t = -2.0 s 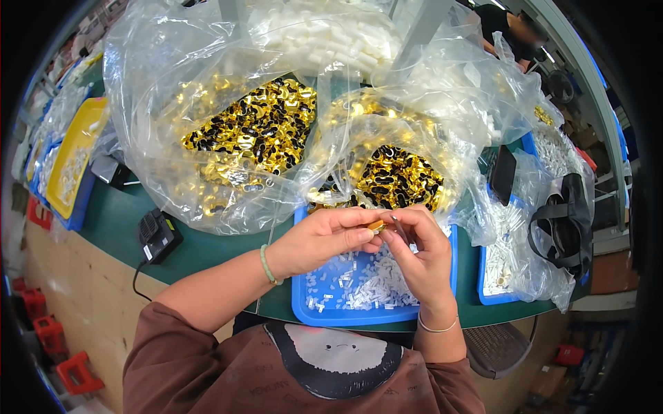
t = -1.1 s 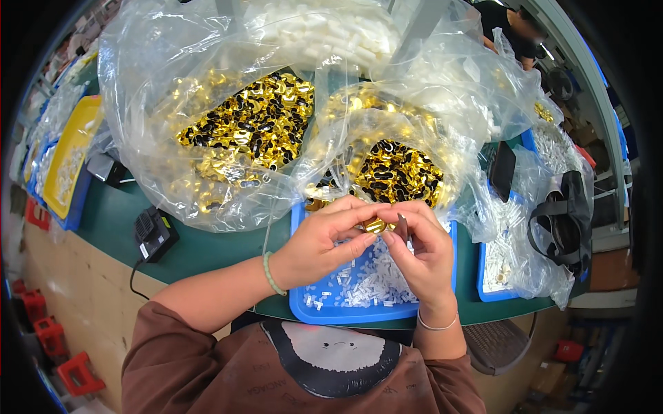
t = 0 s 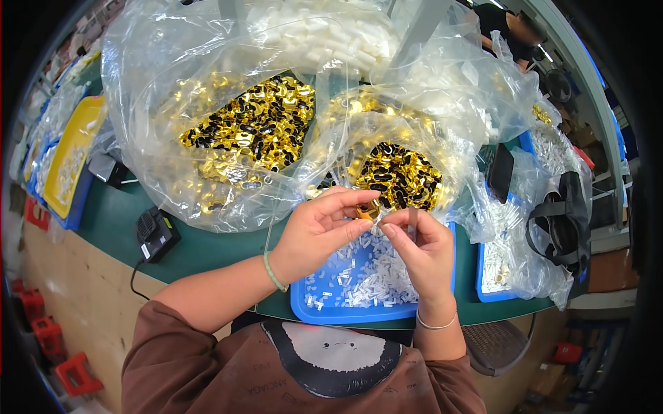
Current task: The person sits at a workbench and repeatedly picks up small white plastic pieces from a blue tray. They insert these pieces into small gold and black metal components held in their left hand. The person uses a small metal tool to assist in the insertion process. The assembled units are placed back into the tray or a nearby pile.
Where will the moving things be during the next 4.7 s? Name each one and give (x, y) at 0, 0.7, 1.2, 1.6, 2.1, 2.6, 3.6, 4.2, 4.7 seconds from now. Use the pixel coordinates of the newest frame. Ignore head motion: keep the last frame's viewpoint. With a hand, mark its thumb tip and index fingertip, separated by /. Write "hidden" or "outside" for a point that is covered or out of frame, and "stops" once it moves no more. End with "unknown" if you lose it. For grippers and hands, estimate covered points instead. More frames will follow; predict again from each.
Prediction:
metal tweezers: (412, 221) (398, 213) (410, 214) (381, 236) (380, 236) (399, 235) (405, 233) (399, 233) (398, 235)
gold and black metal component: (367, 211) (371, 226) (371, 231) (352, 185) (356, 191) (364, 197) (374, 220) stops
left hand: (365, 227)/(377, 195) (364, 233)/(383, 199) (366, 238)/(382, 209) (344, 193)/(356, 177) (345, 194)/(357, 179) (349, 198)/(363, 187) (363, 223)/(376, 211) stops
right hand: (387, 228)/(386, 219) (388, 225)/(373, 220) (385, 226)/(387, 215) (370, 242)/(376, 224) (372, 243)/(375, 235) (380, 232)/(382, 223) (384, 228)/(390, 216) stops

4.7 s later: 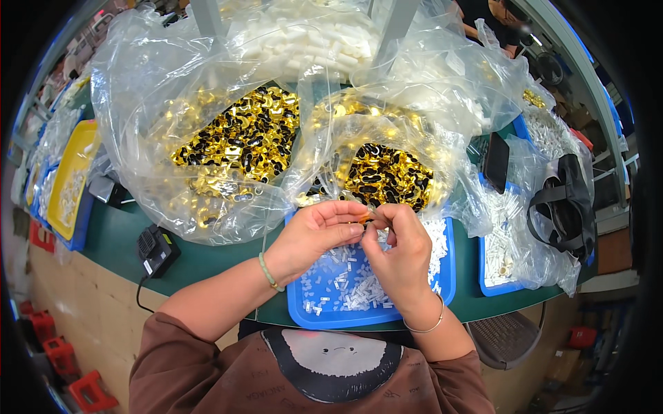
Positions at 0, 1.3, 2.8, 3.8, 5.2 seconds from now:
metal tweezers: (391, 235) (374, 231) (405, 224) (403, 231) (472, 263)
gold and black metal component: (366, 220) (356, 225) (352, 207) (357, 208) (285, 155)
left hand: (355, 228)/(364, 210) (353, 227)/(365, 219) (344, 208)/(359, 197) (347, 211)/(359, 200) (261, 165)/(301, 143)
right hand: (374, 227)/(380, 216) (365, 239)/(362, 215) (390, 225)/(393, 214) (383, 227)/(385, 218) (443, 233)/(445, 231)

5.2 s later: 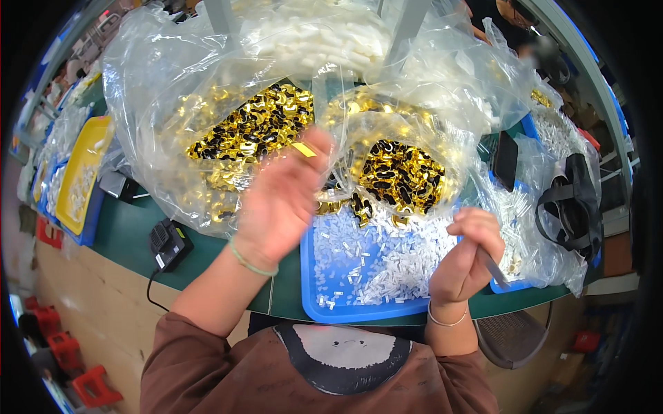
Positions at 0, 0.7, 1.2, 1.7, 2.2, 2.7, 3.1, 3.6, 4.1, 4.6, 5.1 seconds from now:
metal tweezers: (484, 257) (374, 244) (373, 252) (384, 230) (408, 222) (408, 228) (405, 229) (409, 230) (409, 226) (382, 255) (393, 231)
gold and black metal component: hidden hidden (357, 195) (360, 199) (373, 223) (374, 223) (374, 225) (373, 222) (373, 224) (370, 222) (366, 201)
left hand: (280, 159)/(319, 139) (352, 231)/(364, 215) (353, 195)/(359, 186) (356, 203)/(366, 190) (374, 232)/(379, 216) (371, 234)/(373, 215) (372, 236)/(375, 213) (373, 233)/(376, 212) (372, 233)/(374, 213) (369, 229)/(371, 212) (356, 198)/(368, 186)
right hand: (456, 228)/(459, 225) (378, 256)/(381, 241) (379, 262)/(384, 252) (383, 240)/(385, 232) (388, 233)/(388, 222) (393, 230)/(393, 219) (392, 229)/(395, 221) (392, 227)/(397, 219) (392, 231)/(398, 221) (387, 239)/(382, 230) (395, 237)/(394, 226)

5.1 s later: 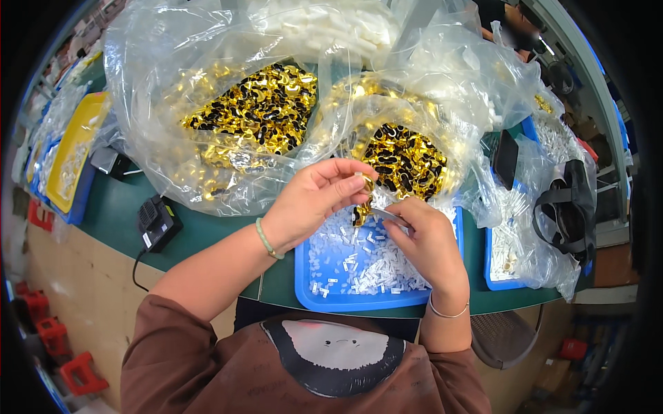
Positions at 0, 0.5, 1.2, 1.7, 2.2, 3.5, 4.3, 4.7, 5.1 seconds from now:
metal tweezers: (393, 218) (381, 212) (390, 208) (406, 208) (393, 210) (397, 206) (383, 216) stops
gold and black metal component: (368, 184) (363, 176) (362, 180) (372, 201) (368, 199) (373, 203) (362, 208) stops
left hand: (357, 180)/(370, 169) (351, 170)/(363, 158) (349, 173)/(364, 162) (361, 190)/(378, 185) (358, 192)/(375, 186) (362, 197)/(377, 193) (365, 215)/(382, 203) stops
right hand: (394, 225)/(394, 213) (381, 222)/(388, 215) (388, 217)/(392, 211) (395, 210)/(391, 198) (383, 211)/(386, 188) (384, 212)/(384, 190) (378, 223)/(378, 204) stops

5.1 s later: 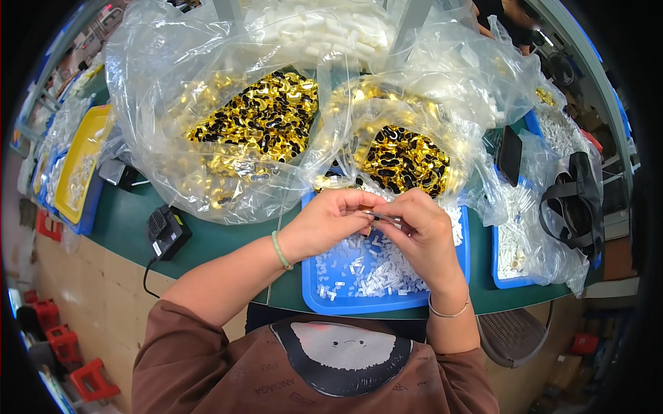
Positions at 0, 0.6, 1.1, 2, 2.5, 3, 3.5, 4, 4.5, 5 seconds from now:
metal tweezers: (387, 219) (385, 220) (408, 207) (425, 202) (455, 206) (374, 235) (413, 219) (380, 223) (422, 204) (408, 208)
gold and black metal component: (367, 212) (364, 213) (376, 203) (370, 197) (353, 169) hidden hidden hidden hidden hidden
gold and black metal component: (364, 229) (364, 229) (364, 229) (364, 229) (364, 229) (366, 233) (389, 207) (368, 187) (379, 197) (380, 203)
left hand: (370, 218)/(386, 206) (371, 214)/(386, 209) (374, 212)/(389, 197) (370, 209)/(378, 192) (344, 170)/(353, 155) (326, 160)/(351, 149) (373, 214)/(384, 190) (362, 189)/(370, 171) (370, 208)/(378, 188) (370, 215)/(376, 196)
right hand: (382, 225)/(382, 209) (376, 226)/(379, 209) (398, 209)/(400, 194) (420, 202)/(414, 192) (456, 202)/(453, 193) (372, 243)/(369, 227) (387, 220)/(396, 201) (385, 233)/(387, 227) (404, 205)/(403, 197) (391, 209)/(395, 188)

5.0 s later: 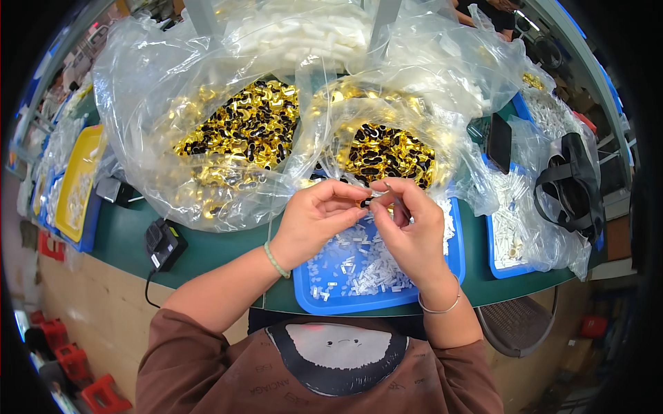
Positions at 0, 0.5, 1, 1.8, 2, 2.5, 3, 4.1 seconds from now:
metal tweezers: (394, 204) (397, 209) (398, 208) (403, 199) (400, 202) (380, 208) (377, 213) (419, 196)
gold and black metal component: (366, 202) (363, 205) (363, 205) (361, 202) (361, 196) (359, 208) (356, 212) (352, 188)
small white plastic piece: (374, 195) hidden hidden (362, 201) (360, 197) hidden hidden hidden
left hand: (357, 214)/(362, 194) (358, 215)/(362, 197) (358, 216)/(364, 195) (357, 212)/(364, 192) (355, 209)/(362, 190) (352, 209)/(358, 199) (353, 208)/(364, 200) (346, 188)/(361, 181)
right hand: (376, 207)/(379, 185) (373, 207)/(380, 195) (373, 208)/(379, 202) (374, 206)/(378, 193) (375, 209)/(377, 188) (367, 216)/(368, 196) (366, 219)/(370, 204) (431, 186)/(415, 181)

